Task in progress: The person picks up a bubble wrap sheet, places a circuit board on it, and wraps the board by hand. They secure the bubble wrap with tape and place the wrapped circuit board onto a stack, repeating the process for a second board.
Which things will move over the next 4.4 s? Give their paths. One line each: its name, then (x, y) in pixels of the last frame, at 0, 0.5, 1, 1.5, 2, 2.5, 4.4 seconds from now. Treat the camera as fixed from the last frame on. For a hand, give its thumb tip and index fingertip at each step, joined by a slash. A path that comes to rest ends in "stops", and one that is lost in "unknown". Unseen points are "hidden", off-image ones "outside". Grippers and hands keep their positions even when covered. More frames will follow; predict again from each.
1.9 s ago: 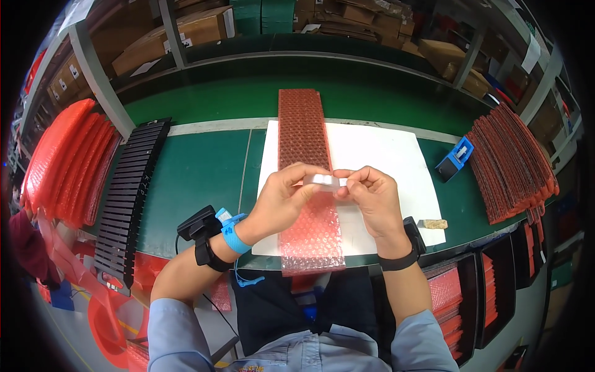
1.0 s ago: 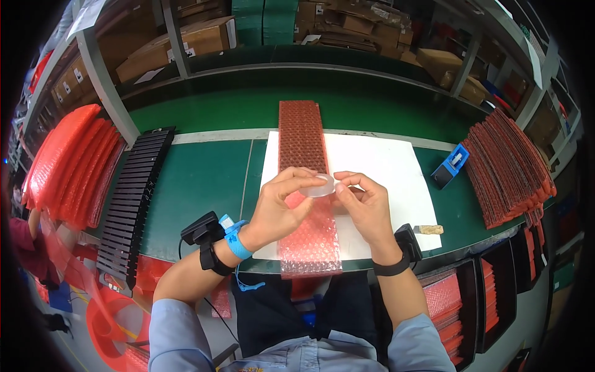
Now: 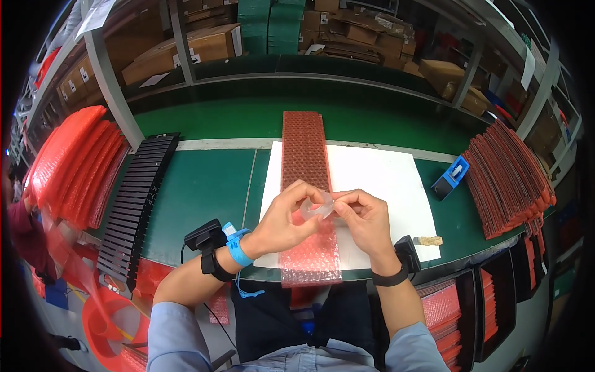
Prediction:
left hand: (319, 218)/(321, 203) (320, 220)/(320, 208) (314, 214)/(318, 205) (305, 209)/(314, 200) (306, 209)/(319, 197) (311, 213)/(332, 196) (334, 188)/(339, 182)
right hand: (335, 203)/(334, 203) (337, 204)/(337, 205) (337, 202)/(338, 200) (338, 204)/(336, 203) (341, 203)/(337, 203) (351, 195)/(345, 199) unknown

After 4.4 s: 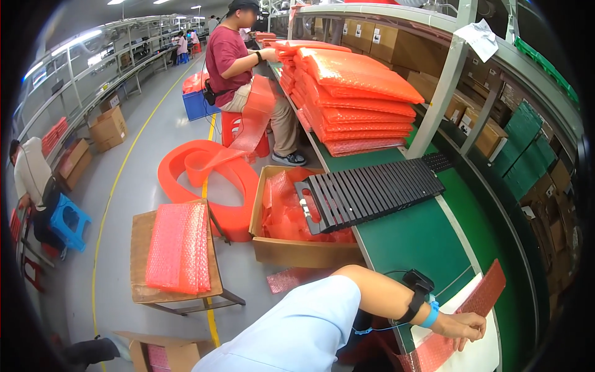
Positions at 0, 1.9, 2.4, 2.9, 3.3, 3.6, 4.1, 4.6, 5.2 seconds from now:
black circuit board: (437, 162) (437, 162) (437, 162) (437, 162) (437, 162) (437, 162) (499, 207) (511, 266) (517, 272)
left hand: (474, 338)/(476, 336) (481, 332)/(484, 330) (480, 330)/(483, 328) (480, 334)/(483, 334) (470, 335)/(472, 336) (461, 287)/(469, 278) (446, 300)/(462, 279) (453, 311)/(467, 293) (450, 313)/(471, 297)

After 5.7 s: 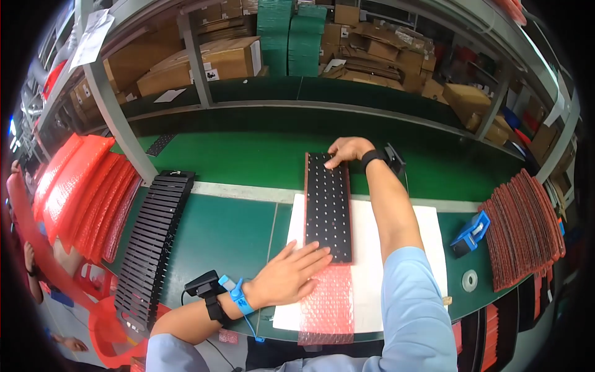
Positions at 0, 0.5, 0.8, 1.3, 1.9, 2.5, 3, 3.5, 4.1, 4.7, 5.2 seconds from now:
red bubble-wrapped bundle of boards: (328, 212) (314, 255) (321, 259) (319, 274) (318, 257) stops
black circuit board: (328, 206) (320, 244) hidden hidden hidden hidden hidden hidden hidden hidden hidden
left hand: (313, 283)/(329, 257) (325, 323)/(340, 305) (320, 345)/(338, 335) (338, 343)/(347, 335) (338, 338)/(345, 333) (337, 340)/(342, 336) (335, 343)/(342, 337) outside (154, 344)/(130, 334) (272, 301)/(275, 281) (325, 253)/(322, 217)
right hand: (327, 167)/(330, 156) (358, 233)/(362, 217) (336, 295)/(324, 281) (341, 296)/(337, 281) (369, 283)/(372, 277) (368, 285)/(369, 280) (371, 285)/(371, 281) (371, 288)/(371, 282) (375, 286)/(373, 280) (366, 305)/(365, 297) (360, 248)/(363, 224)

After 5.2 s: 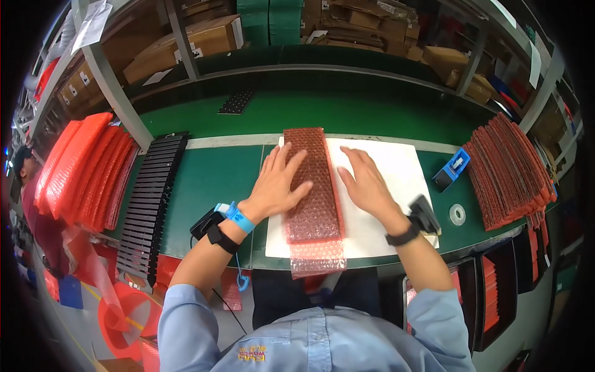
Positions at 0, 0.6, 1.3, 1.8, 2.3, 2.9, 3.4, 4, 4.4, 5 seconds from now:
red bubble-wrapped bundle of boards: (311, 186) (311, 186) (311, 186) (289, 192) (316, 185) (299, 121) (312, 174) (303, 179) stops
black circuit board: (235, 102) (235, 102) (310, 103) (321, 176) (317, 180) (302, 116) hidden hidden hidden hidden
small blade with taped handle: (426, 226) (426, 226) (426, 226) (426, 226) (426, 226) (426, 226) (426, 226) (399, 233) (378, 238) hidden
long red bubble wrap strip: hidden hidden hidden hidden hidden hidden (326, 273) (319, 271) (321, 271) (318, 297)
left hand: (306, 186)/(300, 153) (313, 189)/(306, 161) (281, 157)/(281, 143) (280, 154)/(291, 144) (322, 246)/(334, 217) (312, 249)/(325, 225) (303, 273)/(315, 264) (302, 280)/(303, 278) (302, 278)/(303, 277) (300, 310)/(304, 311)
right hand: (337, 176)/(338, 155) (258, 95)/(266, 85) (290, 126)/(298, 104) (298, 205)/(305, 180) (303, 131)/(304, 122) (311, 87)/(307, 62) (315, 209)/(315, 196) (327, 247)/(318, 242) (382, 243)/(371, 239) (312, 233)/(291, 220)

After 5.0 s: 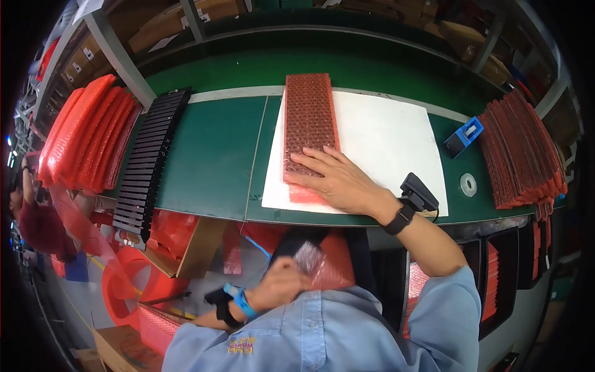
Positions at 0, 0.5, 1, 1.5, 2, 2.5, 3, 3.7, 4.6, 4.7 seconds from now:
left hand: (297, 273)/(302, 274) (285, 255)/(288, 232) (304, 171)/(294, 167) (307, 161)/(293, 163) (309, 162)/(295, 163) (311, 159)/(296, 161) (312, 159)/(298, 161) (311, 161)/(297, 162) (311, 165)/(295, 166) (311, 166)/(295, 166)
right hand: (316, 187)/(293, 172) (359, 206)/(352, 201) (391, 139)/(390, 136) (471, 121)/(463, 124) (448, 125)/(440, 129) (448, 132)/(445, 137) (442, 117)/(433, 123) (323, 170)/(335, 174) (325, 171)/(338, 157) (325, 171)/(338, 156)

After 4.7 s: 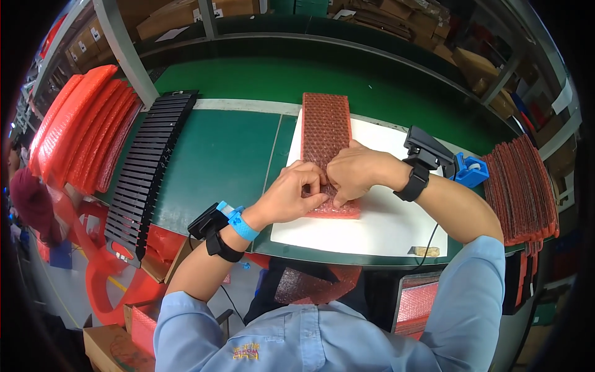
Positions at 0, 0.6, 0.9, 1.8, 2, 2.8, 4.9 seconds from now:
red bubble-wrapped bundle of boards: (327, 152) (326, 152) (324, 152) (365, 132) (379, 138) (518, 147) hidden
long red bubble wrap strip: (311, 286) (311, 286) (311, 286) (311, 286) (311, 286) (311, 286) (467, 298)
left hand: (324, 198)/(308, 197) (323, 195)/(308, 195) (320, 192)/(306, 194) (338, 126)/(348, 93) (376, 165)/(375, 97) (298, 197)/(312, 142) (323, 308)/(388, 297)
right hand: (337, 205)/(352, 191) (326, 215)/(343, 195) (329, 205)/(342, 183) (381, 141)/(357, 129) (392, 144)/(366, 128) (530, 183)/(533, 157) unknown

